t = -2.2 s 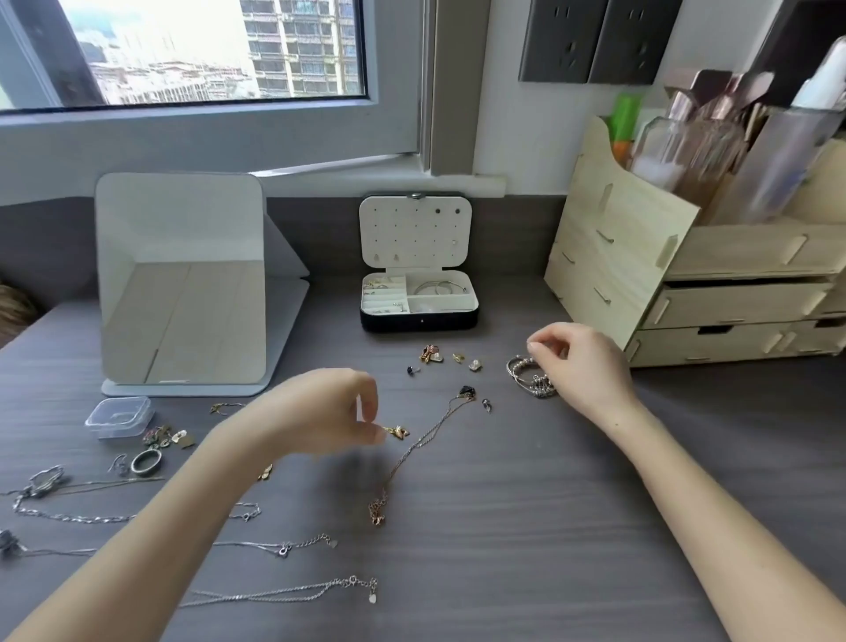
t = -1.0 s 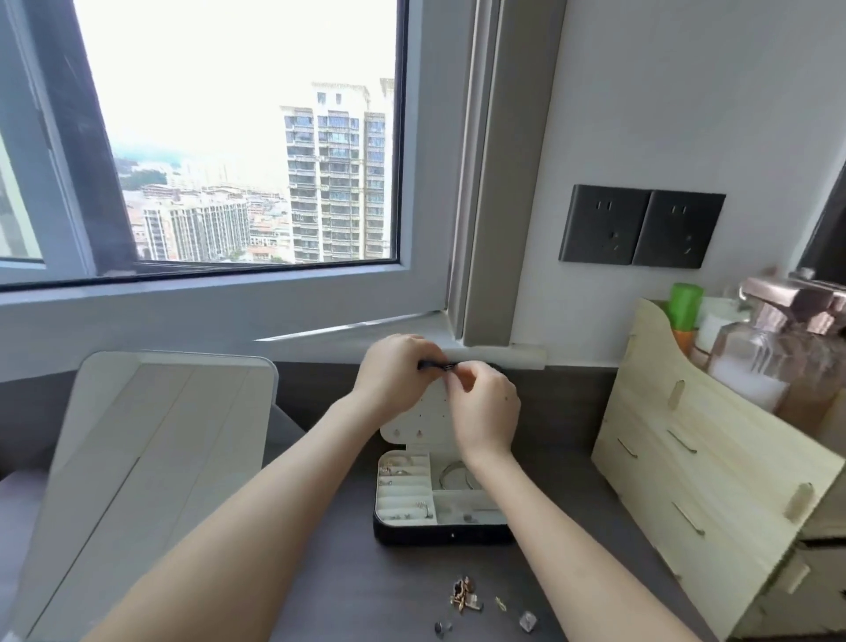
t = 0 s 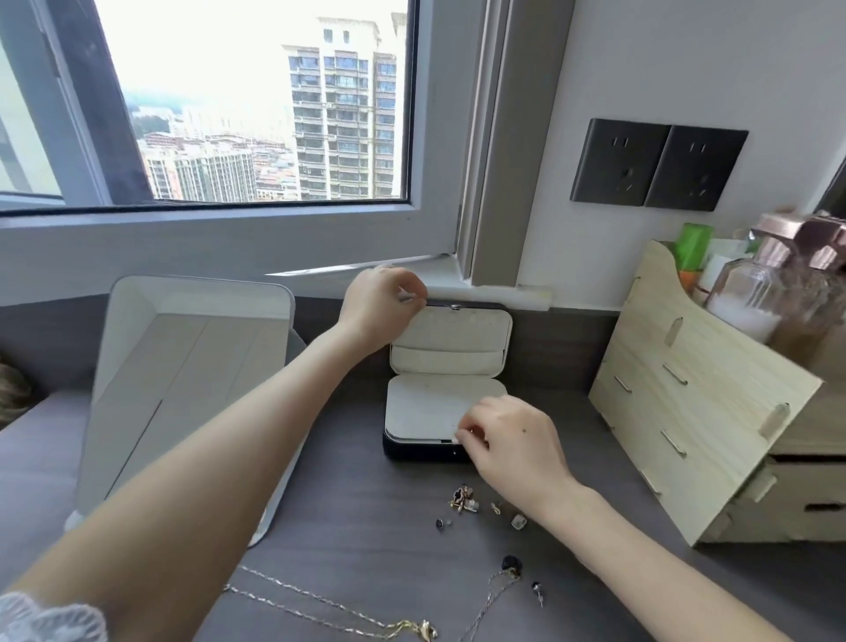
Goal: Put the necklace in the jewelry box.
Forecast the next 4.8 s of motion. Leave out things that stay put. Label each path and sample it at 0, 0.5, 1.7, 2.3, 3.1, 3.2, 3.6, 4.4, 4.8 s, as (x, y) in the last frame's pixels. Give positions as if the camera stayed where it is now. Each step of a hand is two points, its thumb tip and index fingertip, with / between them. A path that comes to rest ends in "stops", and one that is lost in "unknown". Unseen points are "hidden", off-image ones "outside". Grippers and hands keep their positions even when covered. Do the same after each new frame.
black jewelry box with white lining: (444, 384) (448, 388) (448, 388) (448, 388) (448, 388) (448, 388) (448, 388) (456, 412) (450, 421)
gold necklace with small gold pendant: (330, 613) (330, 613) (259, 596) (355, 464) (478, 379) (481, 356) (529, 297) (500, 278) (482, 302)
left hand: (420, 293)/(424, 296) (280, 453)/(298, 466) (247, 524)/(287, 520) (307, 464)/(310, 474) (595, 136)/(531, 187) (568, 109)/(529, 167) (441, 327)/(445, 331) (463, 366)/(454, 372) (462, 371)/(467, 378)
right hand: (460, 435)/(464, 446) (430, 499)/(428, 515) (305, 560)/(305, 549) (425, 437)/(427, 459) (471, 253)/(473, 265) (477, 226)/(489, 239) (509, 174)/(518, 188) (497, 170)/(503, 179) (484, 207)/(489, 215)

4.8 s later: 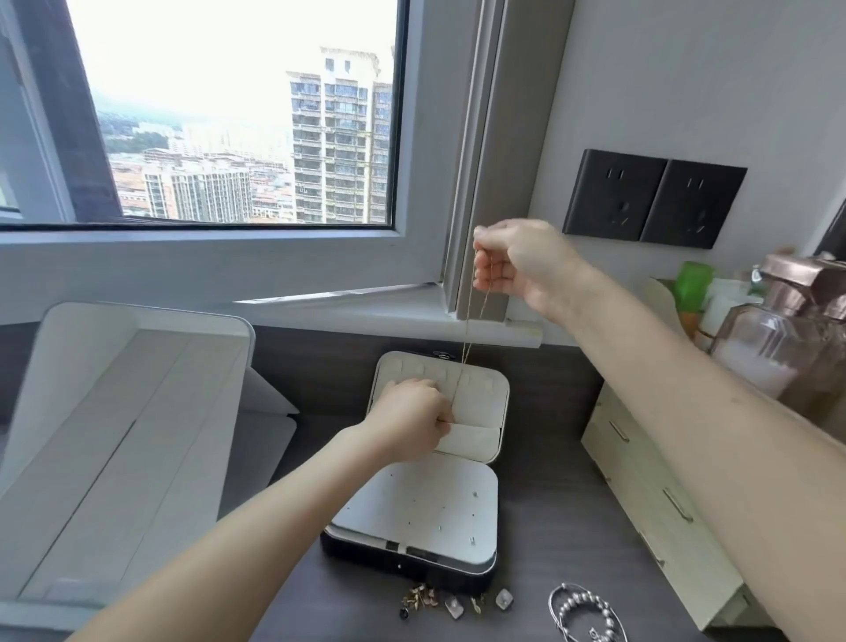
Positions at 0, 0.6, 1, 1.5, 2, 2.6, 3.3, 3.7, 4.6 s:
black jewelry box with white lining: (430, 470) (427, 470) (426, 469) (426, 467) (426, 476) (425, 474) (420, 454) (421, 474) (421, 474)
gold necklace with small gold pendant: (467, 342) (460, 394) (457, 396) (458, 398) (446, 404) (443, 406) (456, 395) stops
left hand: (445, 412)/(451, 419) (418, 415)/(452, 406) (414, 412)/(448, 413) (412, 414)/(456, 373) (418, 418)/(450, 373) (404, 416)/(452, 397) (394, 405)/(441, 385) (374, 479)/(393, 484) outside
right hand: (471, 237)/(476, 246) (464, 351)/(462, 363) (465, 364)/(466, 369) (476, 363)/(490, 373) (464, 394)/(484, 384) (432, 394)/(472, 393) (444, 378)/(467, 378) (465, 447)/(473, 445) outside

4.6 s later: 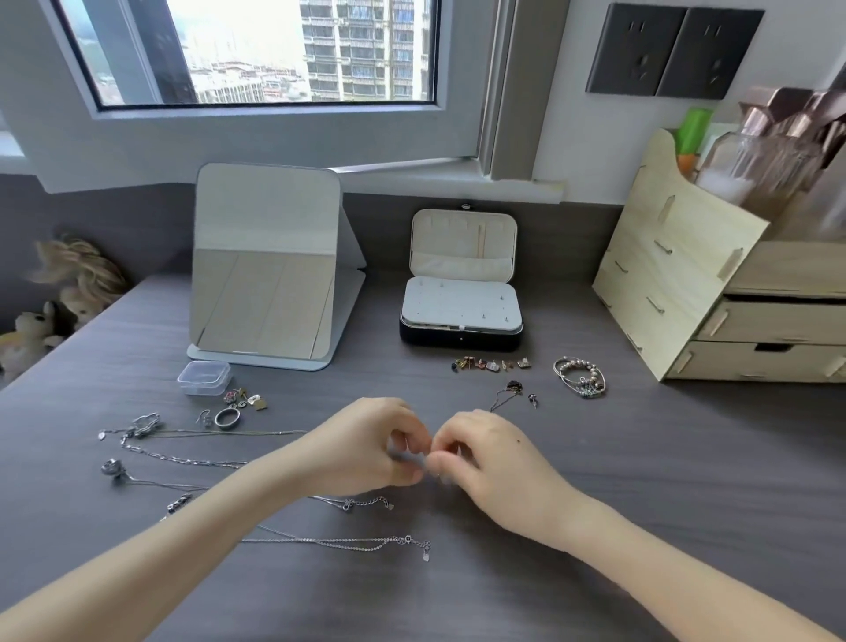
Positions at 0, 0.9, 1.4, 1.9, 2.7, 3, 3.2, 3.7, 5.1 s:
black jewelry box with white lining: (461, 281) (461, 281) (461, 281) (461, 281) (472, 296) (468, 292) (468, 291) stops
rose gold necklace with black pendant: (500, 404) (542, 337) (525, 296) (487, 199) (512, 174) (499, 191) (499, 208) (484, 233) (485, 240)
left hand: (426, 467)/(433, 454) (522, 322)/(527, 334) (515, 215)/(519, 220) (474, 190)/(484, 195) (482, 257)/(478, 259) (483, 271)/(473, 272) (482, 273)/(474, 271) (484, 270)/(473, 270) (472, 246)/(471, 252)
right hand: (419, 450)/(429, 463) (558, 314)/(559, 332) (539, 206)/(537, 229) (508, 67)/(509, 105) (520, 78)/(519, 85) (518, 113)/(515, 120) (508, 159)/(506, 165) (500, 214)/(499, 219) (500, 232)/(513, 218)

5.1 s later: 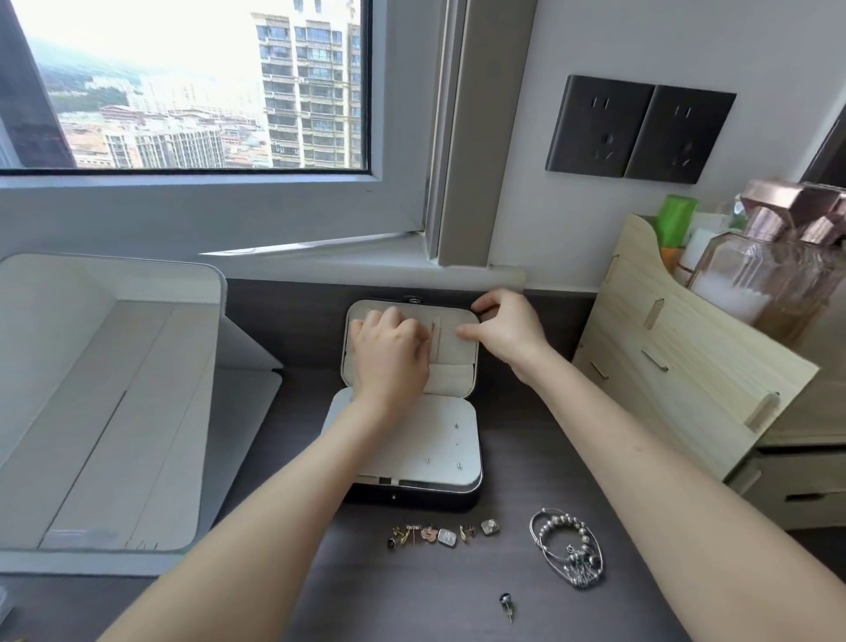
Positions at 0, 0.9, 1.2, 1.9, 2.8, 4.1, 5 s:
rose gold necklace with black pendant: (435, 340) (431, 357) (431, 360) (452, 327) (452, 328) (437, 338) (433, 338)
left hand: (419, 346)/(418, 353) (424, 390)/(428, 387) (425, 385)/(423, 386) (446, 317)/(441, 314) (436, 311)/(428, 332) (438, 365)/(450, 360) (375, 366)/(405, 354)
right hand: (453, 328)/(468, 308) (444, 348)/(442, 350) (443, 355)/(441, 356) (462, 302)/(452, 312) (478, 304)/(476, 308) (457, 369)/(459, 341) (482, 354)/(466, 332)

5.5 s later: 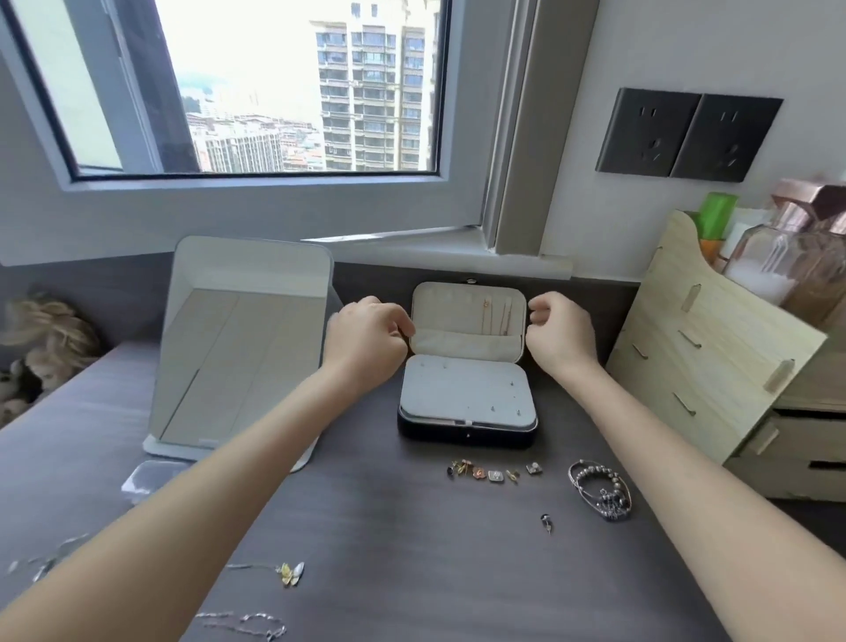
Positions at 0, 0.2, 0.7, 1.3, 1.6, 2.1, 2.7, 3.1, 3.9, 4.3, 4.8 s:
butterfly pendant necklace: (258, 568) (258, 568) (188, 586) (287, 490) (431, 490) (561, 568) (601, 470) (471, 482) (465, 489) (465, 363) (479, 263)
left hand: (386, 329)/(413, 329) (359, 377)/(379, 384) (164, 503)/(164, 521) (289, 516)/(292, 527) (364, 513)/(361, 521) (511, 512)/(526, 496) (486, 481)/(489, 499) (429, 391)/(425, 405) (488, 346)/(526, 292) (455, 271)/(475, 247) (441, 339)/(460, 320)
right hand: (539, 327)/(531, 303) (456, 389)/(449, 390) (262, 570)/(281, 549) (311, 444)/(317, 445) (541, 434)/(548, 418) (550, 487)/(535, 476) (746, 420)/(746, 400) (592, 593)/(580, 578) (452, 387)/(453, 398) (473, 249)/(482, 266) (490, 169)/(492, 175)

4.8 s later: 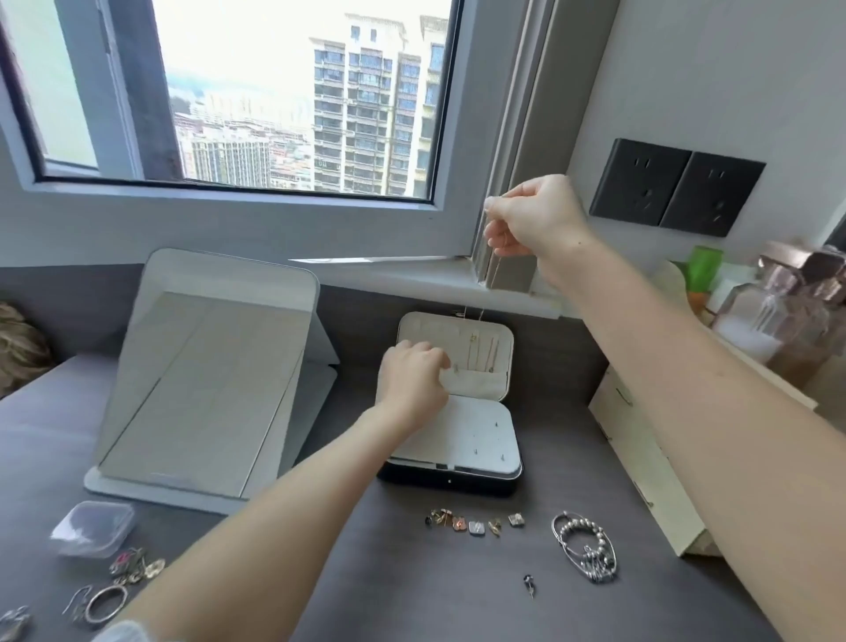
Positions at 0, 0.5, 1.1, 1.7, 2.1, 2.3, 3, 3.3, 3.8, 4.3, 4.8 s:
butterfly pendant necklace: (473, 298) (462, 305) (458, 345) (453, 343) (454, 343) (454, 343) (455, 343) (452, 350) stops
left hand: (427, 371)/(448, 352) (440, 376)/(442, 367) (430, 390)/(433, 384) (432, 358)/(439, 346) (441, 323)/(437, 330) (442, 323)/(440, 331) (431, 353)/(443, 350) (415, 348)/(428, 347) (85, 546)/(90, 546) outside (30, 582)/(9, 592)
right hand: (490, 205)/(492, 211) (479, 216)/(479, 218) (462, 303)/(459, 310) (456, 317)/(459, 316) (455, 314)/(458, 316) (460, 314)/(464, 323) (452, 350)/(463, 359) (464, 353)/(466, 358) (244, 607)/(254, 616) outside outside

